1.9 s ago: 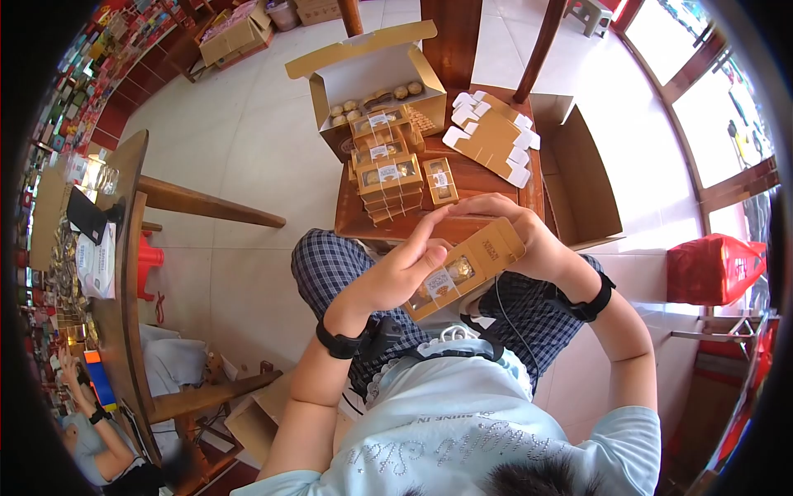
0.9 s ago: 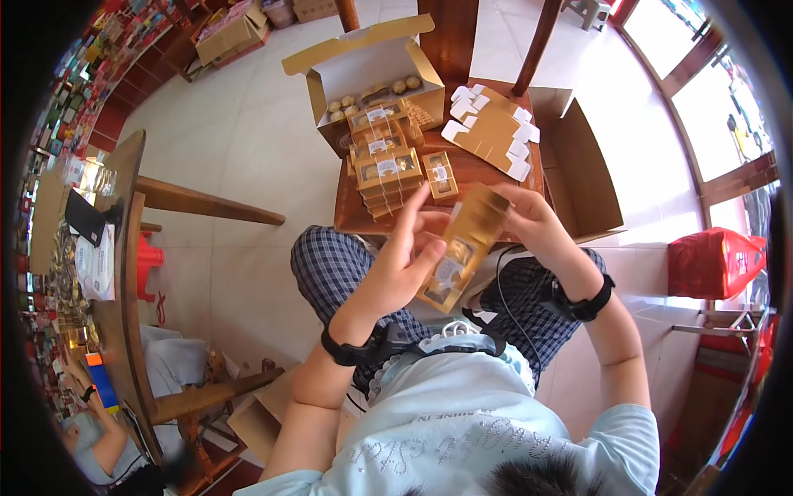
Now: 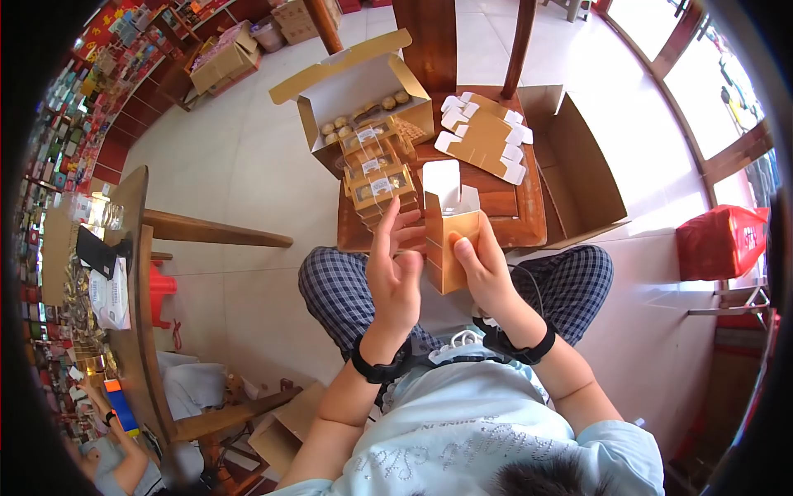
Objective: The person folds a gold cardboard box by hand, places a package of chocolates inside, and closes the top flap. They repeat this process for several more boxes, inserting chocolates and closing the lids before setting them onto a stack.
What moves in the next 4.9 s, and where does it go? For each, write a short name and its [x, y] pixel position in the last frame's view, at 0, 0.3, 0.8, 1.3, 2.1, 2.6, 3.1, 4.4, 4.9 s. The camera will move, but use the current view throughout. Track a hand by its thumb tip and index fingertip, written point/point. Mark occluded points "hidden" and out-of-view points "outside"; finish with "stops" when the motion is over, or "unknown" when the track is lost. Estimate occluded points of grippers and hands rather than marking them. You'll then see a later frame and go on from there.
gold window box: [451, 242] [456, 247] [464, 271] [465, 274] [466, 273] [464, 277] [462, 279] [441, 265] [399, 210]
left hand: [418, 241]/[394, 200] [438, 245]/[425, 205] [449, 259]/[449, 233] [453, 263]/[449, 232] [460, 268]/[462, 218] [461, 273]/[463, 221] [462, 275]/[469, 228] [452, 277]/[442, 226] [397, 244]/[379, 194]
right hand: [452, 239]/[454, 204] [473, 242]/[471, 199] [478, 255]/[471, 223] [480, 257]/[476, 227] [479, 247]/[471, 228] [475, 247]/[468, 233] [475, 248]/[469, 235] [481, 279]/[462, 240] [434, 224]/[417, 175]

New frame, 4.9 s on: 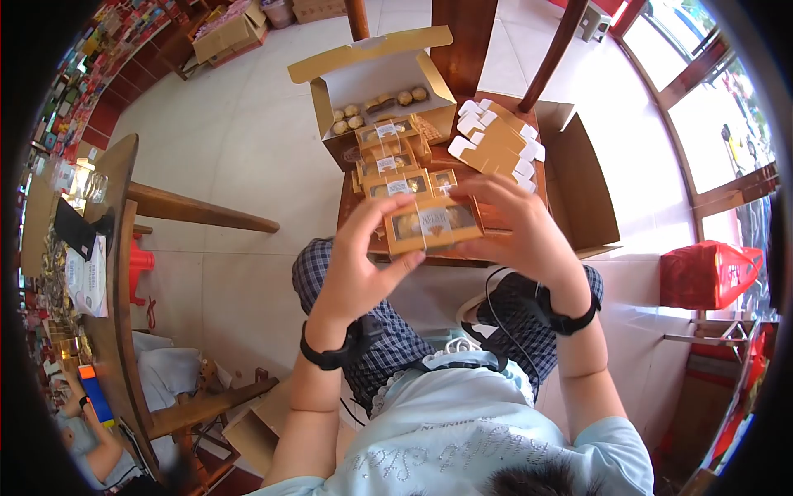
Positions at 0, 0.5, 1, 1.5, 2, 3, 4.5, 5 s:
gold window box: [434, 224] [469, 161] [457, 188] stops
gold window box: [493, 151] [493, 151] [493, 151] [494, 148] [514, 161] [457, 273] [478, 290] [475, 289]
left hand: [425, 260]/[412, 203] [379, 202]/[367, 166] [400, 221]/[396, 197] [408, 225]/[408, 208] [429, 243]/[427, 220] unknown
right hand: [468, 244]/[458, 190] [471, 184]/[496, 171] [491, 172]/[512, 146] [498, 183]/[513, 150] [532, 165]/[533, 167] [526, 270]/[512, 277] [487, 297]/[489, 266] [481, 300]/[490, 256]

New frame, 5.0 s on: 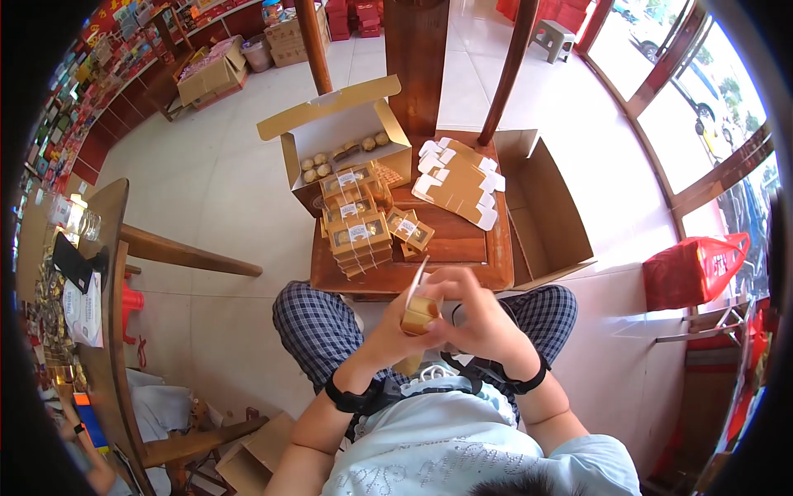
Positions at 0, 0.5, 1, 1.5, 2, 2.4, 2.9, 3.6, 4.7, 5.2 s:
gold window box: [418, 316] [412, 331] [422, 320] [421, 306] [410, 289] [429, 308] [436, 321] [434, 330] [433, 337] [425, 336]
left hand: [444, 338]/[442, 304] [407, 359]/[439, 333] [420, 322]/[420, 303] [402, 301]/[414, 303] [395, 292]/[406, 277] [424, 310]/[405, 262] [431, 318]/[424, 282] [431, 320]/[422, 288] [437, 331]/[438, 287] [430, 324]/[428, 290]
right hand: [429, 327]/[433, 287] [434, 348]/[415, 313] [437, 330]/[421, 301] [420, 324]/[426, 273] [428, 310]/[452, 247] [438, 311]/[444, 257] [450, 307]/[446, 278] [449, 311]/[447, 288] [446, 302]/[447, 296] [446, 325]/[434, 297]

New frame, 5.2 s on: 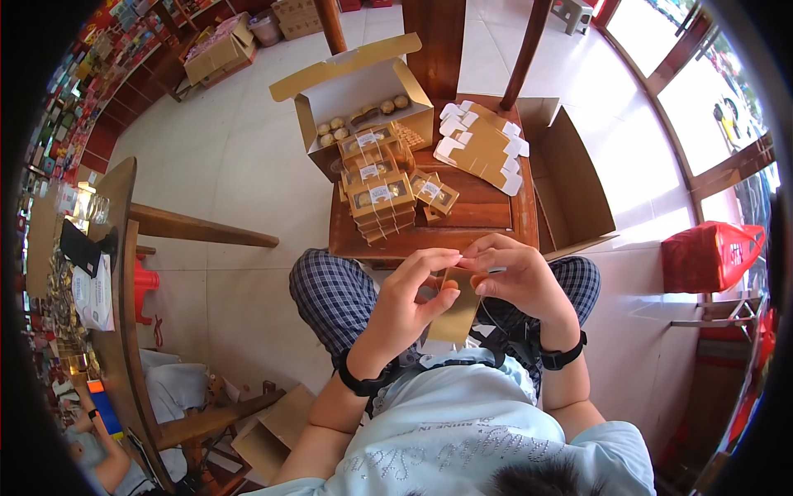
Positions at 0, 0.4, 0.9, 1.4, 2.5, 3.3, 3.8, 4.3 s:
gold window box: [454, 304] [467, 280] [344, 242] [279, 256] [314, 258] [407, 275] [428, 300] [433, 293]
clear pack of gold-wrapped chocolates: [364, 117] [364, 117] [364, 117] [364, 117] [376, 110] [434, 236] [437, 251] hidden
left hand: [459, 290]/[457, 253] [387, 256]/[398, 230] [336, 261]/[354, 213] [274, 274]/[280, 231] [336, 289]/[324, 239] [410, 317]/[403, 254] [409, 341]/[443, 288] [415, 316]/[459, 280]
right hand: [475, 292]/[463, 261] [513, 276]/[497, 223] [424, 247]/[409, 224] [360, 115]/[355, 109] [391, 133]/[384, 117] [447, 245]/[414, 204] [456, 267]/[425, 235] [446, 250]/[430, 238]

